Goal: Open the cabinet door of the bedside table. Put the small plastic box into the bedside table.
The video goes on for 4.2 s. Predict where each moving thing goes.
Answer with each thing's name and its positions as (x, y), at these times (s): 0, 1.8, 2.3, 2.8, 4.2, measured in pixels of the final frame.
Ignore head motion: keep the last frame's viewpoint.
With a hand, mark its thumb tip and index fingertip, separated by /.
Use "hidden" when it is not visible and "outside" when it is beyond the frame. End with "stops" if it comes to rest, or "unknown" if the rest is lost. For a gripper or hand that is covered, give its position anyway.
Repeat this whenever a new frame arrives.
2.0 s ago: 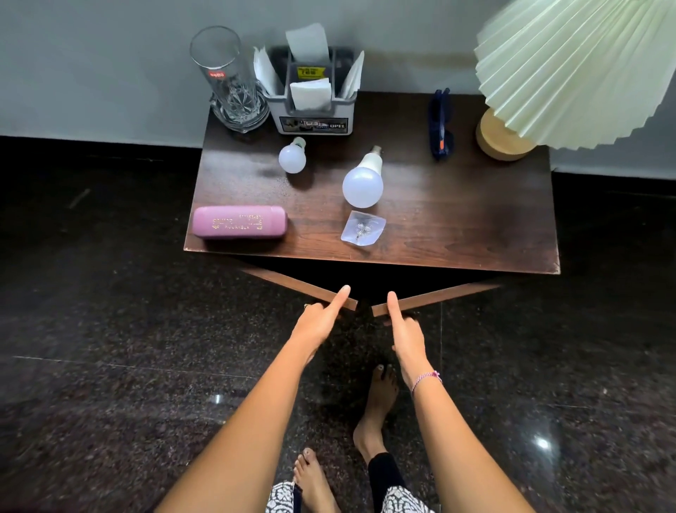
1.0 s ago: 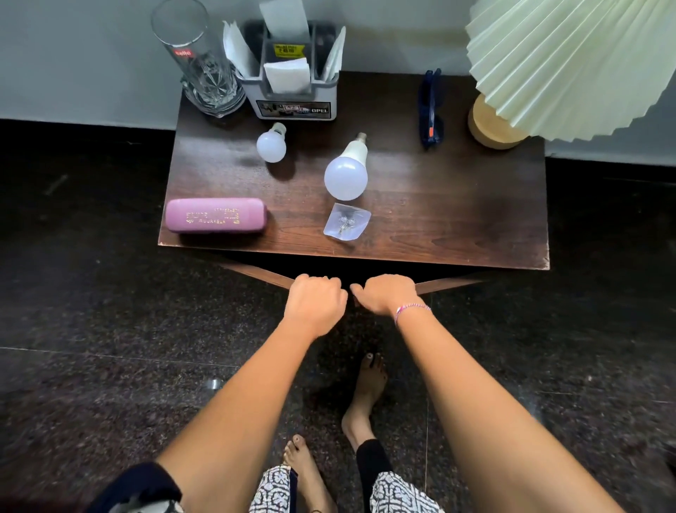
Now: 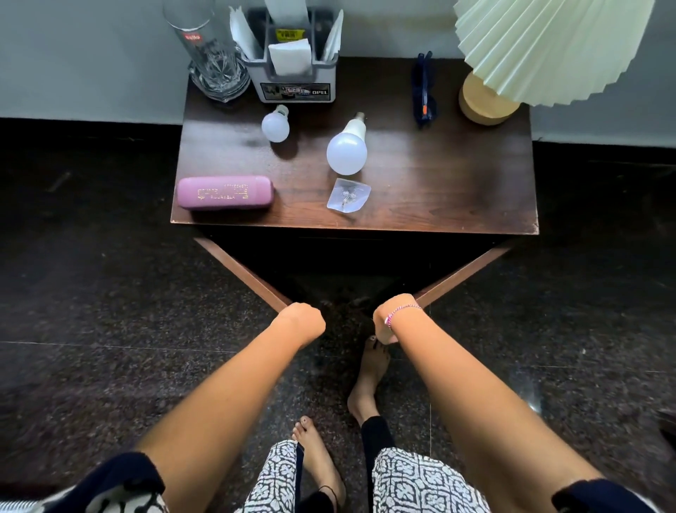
brown wooden cabinet door: (248, 279) (217, 311) (203, 309) stops
brown wooden cabinet door: (456, 279) (491, 321) (493, 312) stops
left hand: (302, 322)/(309, 320) (374, 404)/(368, 382) unknown
right hand: (391, 332)/(386, 329) (473, 395)/(464, 367) unknown

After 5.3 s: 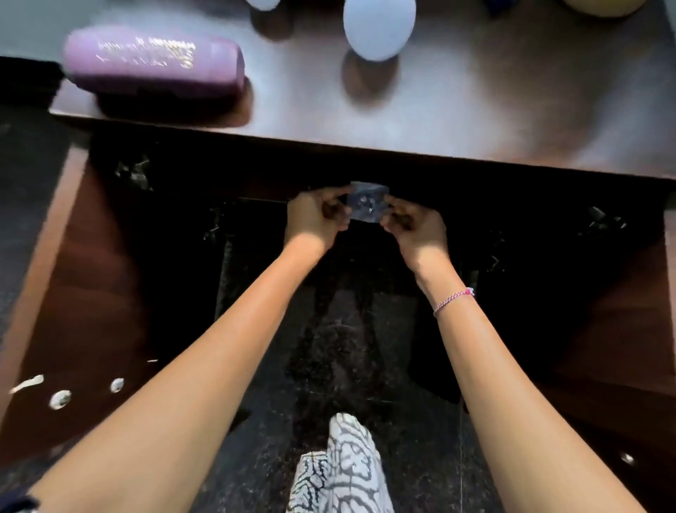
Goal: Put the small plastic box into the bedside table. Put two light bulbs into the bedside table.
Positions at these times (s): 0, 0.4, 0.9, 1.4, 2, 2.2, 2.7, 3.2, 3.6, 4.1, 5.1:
small clear plastic box: (367, 202) (363, 169) (358, 172) stops
left hand: (329, 212)/(343, 190) (346, 179)/(349, 159) (336, 183)/(340, 180) (338, 193)/(336, 173) (337, 186)/(333, 175) (336, 188)/(327, 169) (339, 188)/(332, 172) (337, 186)/(329, 186) (333, 189)/(328, 187) (330, 180)/(322, 182) (362, 12)/outside
right hand: (390, 221)/(388, 202) (384, 178)/(376, 166) (368, 186)/(374, 180) (378, 183)/(378, 179) (381, 184)/(375, 183) (383, 193)/(381, 192) (386, 218)/(371, 178) (383, 221)/(371, 181) (374, 233)/(376, 173) (358, 192)/(347, 186) (405, 46)/outside

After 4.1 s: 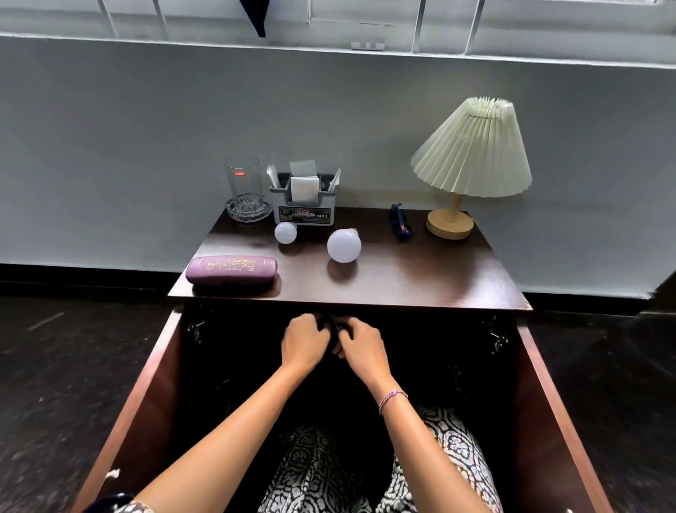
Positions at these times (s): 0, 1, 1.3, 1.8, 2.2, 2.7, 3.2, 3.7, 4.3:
large white light bulb: (343, 245) (344, 244) (347, 245) (358, 272) (377, 328) (375, 345) (372, 330) stops
left hand: (323, 326)/(317, 329) (336, 246)/(326, 230) (338, 248)/(333, 236) (348, 269)/(343, 257) (367, 328)/(358, 309) (370, 349)/(364, 337) (365, 339)/(365, 329) (351, 342)/(360, 327) (366, 350)/(367, 328)
right hand: (341, 330)/(334, 329) (358, 258)/(369, 239) (350, 258)/(365, 240) (361, 282)/(377, 260) (382, 342)/(396, 312) (380, 361)/(390, 336) (382, 351)/(385, 327) (399, 358)/(401, 334) (397, 364)/(391, 338)

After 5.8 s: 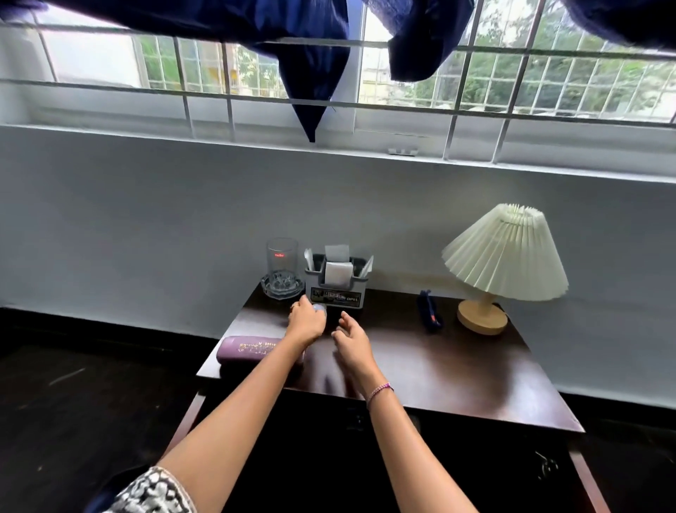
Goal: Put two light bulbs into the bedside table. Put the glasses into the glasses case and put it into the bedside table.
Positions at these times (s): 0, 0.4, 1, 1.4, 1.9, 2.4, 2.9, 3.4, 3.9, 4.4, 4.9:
small white light bulb: (319, 309) (322, 315) (354, 322) (384, 352) (392, 419) (367, 453) (334, 432) (328, 420) (331, 417) (336, 413) (336, 413)
pink glasses case: (249, 350) (249, 350) (249, 350) (249, 350) (249, 350) (249, 350) (249, 350) (249, 350) (249, 350) (249, 350) (263, 349)
left hand: (313, 310)/(304, 301) (312, 311)/(308, 310) (342, 324)/(344, 319) (377, 351)/(375, 345) (389, 425)/(379, 411) (368, 462)/(355, 443) (331, 447)/(324, 433) (336, 428)/(328, 419) (322, 428)/(324, 415) (320, 419)/(324, 417) (250, 347)/(250, 325)
right hand: (334, 335)/(341, 314) (329, 338)/(333, 316) (362, 340)/(363, 318) (385, 360)/(395, 344) (395, 433)/(400, 408) (373, 469)/(380, 440) (347, 456)/(346, 434) (332, 450)/(331, 427) (340, 454)/(334, 428) (334, 454)/(323, 434) (312, 384)/(307, 357)

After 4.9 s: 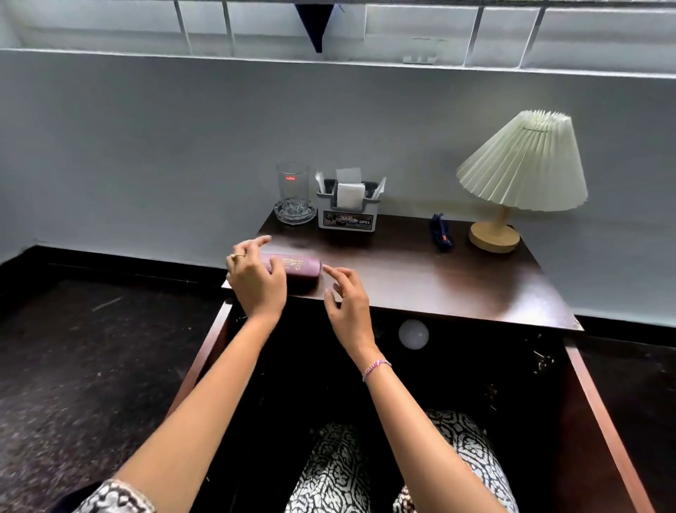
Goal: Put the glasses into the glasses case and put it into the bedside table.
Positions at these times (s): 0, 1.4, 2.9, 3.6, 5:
pink glasses case: (281, 265) (375, 255) (366, 258) (381, 259) (383, 260)
left hand: (269, 259)/(267, 240) (359, 267)/(348, 242) (363, 266)/(361, 241) (362, 272)/(357, 242) (362, 269)/(351, 235)
right hand: (328, 291)/(323, 268) (388, 268)/(405, 244) (386, 254)/(400, 257) (390, 268)/(400, 245) (421, 254)/(421, 245)

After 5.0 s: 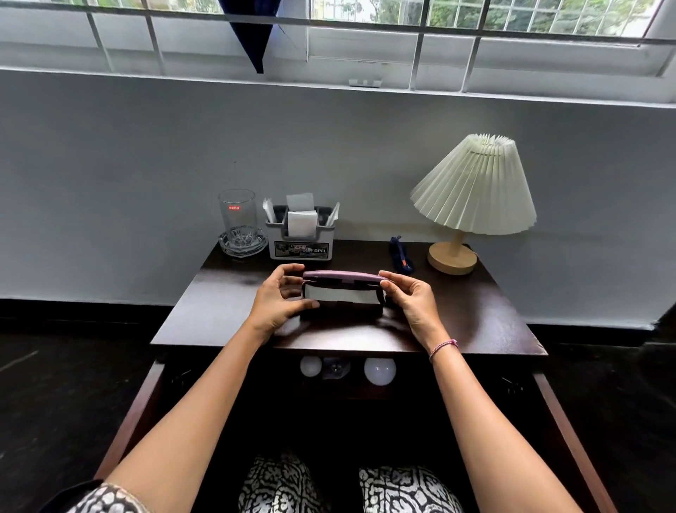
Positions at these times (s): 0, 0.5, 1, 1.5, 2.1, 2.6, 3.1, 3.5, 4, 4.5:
blue-framed glasses: (400, 255) (400, 255) (400, 255) (398, 248) (392, 244) (374, 246) (353, 285) (349, 296) (346, 299) (351, 302)
left hand: (319, 306)/(304, 269) (322, 316)/(312, 273) (326, 318)/(311, 288) (326, 316)/(308, 287) (326, 315)/(308, 286) stops
right hand: (381, 285)/(381, 274) (395, 276)/(394, 274) (394, 274)/(394, 278) (396, 253)/(412, 257) (399, 249)/(404, 250) (389, 247)/(393, 245) (372, 286)/(375, 280) (366, 295)/(369, 288) (366, 298)/(369, 286) (402, 280)/(406, 269)

